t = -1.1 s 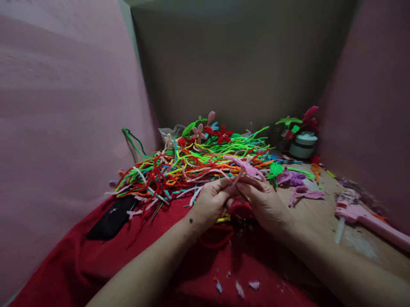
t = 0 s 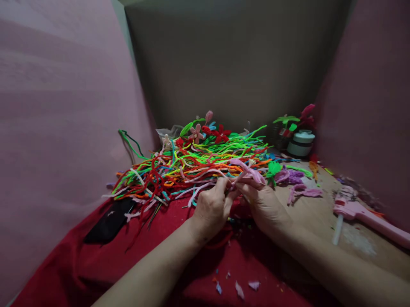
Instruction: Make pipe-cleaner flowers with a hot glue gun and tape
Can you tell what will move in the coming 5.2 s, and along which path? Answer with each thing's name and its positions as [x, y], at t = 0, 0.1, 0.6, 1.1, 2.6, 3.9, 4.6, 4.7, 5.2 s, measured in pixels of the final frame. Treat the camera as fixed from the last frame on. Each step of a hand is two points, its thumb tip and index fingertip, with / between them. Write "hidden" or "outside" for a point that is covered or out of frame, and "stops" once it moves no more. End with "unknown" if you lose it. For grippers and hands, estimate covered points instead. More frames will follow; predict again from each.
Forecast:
left hand: [235, 192]/[233, 190] [232, 191]/[232, 192] [234, 185]/[231, 194] [236, 184]/[238, 189] [236, 187]/[241, 187] [237, 186]/[236, 196] [235, 189]/[237, 199] [233, 188]/[237, 197] [228, 191]/[233, 199]

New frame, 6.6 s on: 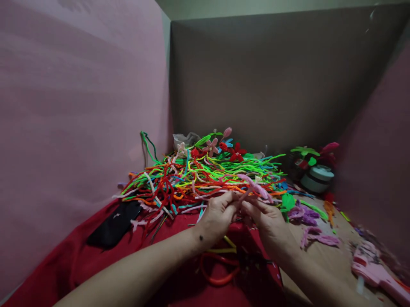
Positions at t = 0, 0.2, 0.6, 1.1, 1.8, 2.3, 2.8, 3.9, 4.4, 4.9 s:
pink pipe-cleaner flower: [252, 187] [254, 189] [259, 193] [257, 198] [259, 195] [260, 199] [256, 196] [260, 200] [259, 195] [262, 197]
left hand: [243, 202]/[246, 208] [247, 203]/[246, 211] [246, 208]/[252, 212] [238, 217]/[243, 222] [247, 211]/[247, 219] [241, 218]/[248, 208] [244, 211]/[246, 219] [241, 216]/[246, 220] [247, 210]/[242, 219] [246, 219]/[245, 224]
right hand: [242, 203]/[236, 198] [245, 205]/[242, 198] [248, 210]/[242, 203] stops

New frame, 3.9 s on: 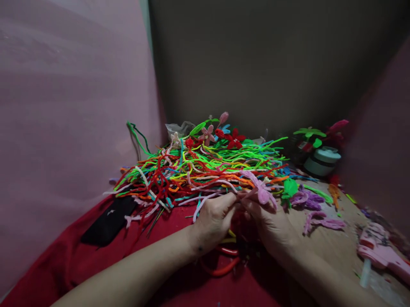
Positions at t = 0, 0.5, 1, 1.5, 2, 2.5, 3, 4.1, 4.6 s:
left hand: [239, 206]/[245, 209] [245, 200]/[240, 210] [244, 209]/[243, 214] [244, 199]/[243, 208] [246, 204]/[251, 206] [239, 207]/[245, 208] [247, 202]/[244, 210] stops

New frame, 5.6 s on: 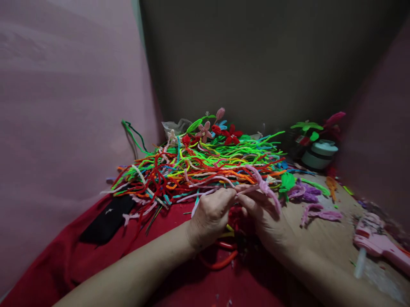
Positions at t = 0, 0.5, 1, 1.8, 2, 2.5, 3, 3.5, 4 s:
pink pipe-cleaner flower: [262, 186] [260, 179] [260, 182] [257, 181] [254, 175] [256, 177] [258, 182] stops
left hand: [234, 200]/[240, 203] [243, 198]/[251, 195] [243, 205]/[244, 213] [234, 203]/[239, 209] [239, 197]/[238, 204] [240, 199]/[241, 208] [237, 205]/[239, 199] [240, 197]/[240, 205] [239, 200]/[239, 206]

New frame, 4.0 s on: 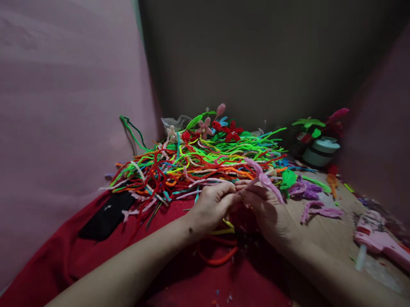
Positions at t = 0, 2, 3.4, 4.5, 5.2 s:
pink pipe-cleaner flower: [261, 177] [259, 174] [254, 183] [254, 176] [263, 175]
right hand: [243, 192]/[238, 188] [242, 194]/[238, 187] [242, 196]/[240, 195] [243, 194]/[240, 193] [252, 192]/[243, 196]

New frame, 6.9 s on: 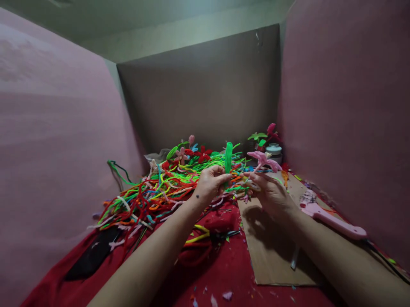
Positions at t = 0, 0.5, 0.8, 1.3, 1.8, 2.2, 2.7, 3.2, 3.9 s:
pink pipe-cleaner flower: [263, 160] [243, 172] [240, 177] [238, 175] [234, 173] [223, 170] [225, 170] [231, 173] [230, 170]
green pipe-cleaner leaf: [229, 158] [228, 169] [225, 171] [229, 180] [226, 175] [214, 169] [219, 171] [224, 169] [222, 170]
left hand: [236, 174]/[226, 177] [228, 192]/[226, 193] [228, 195]/[225, 199] [234, 200]/[231, 203] [230, 199]/[232, 201] [217, 194]/[216, 197] [221, 196]/[221, 195] [219, 194]/[225, 190] [221, 190]/[219, 196]
right hand: [251, 175]/[246, 174] [233, 190]/[230, 191] [231, 193]/[229, 196] [232, 193]/[232, 197] [232, 192]/[230, 199] [218, 190]/[217, 193] [220, 188]/[218, 188] [219, 189]/[215, 187] [220, 193]/[214, 186]

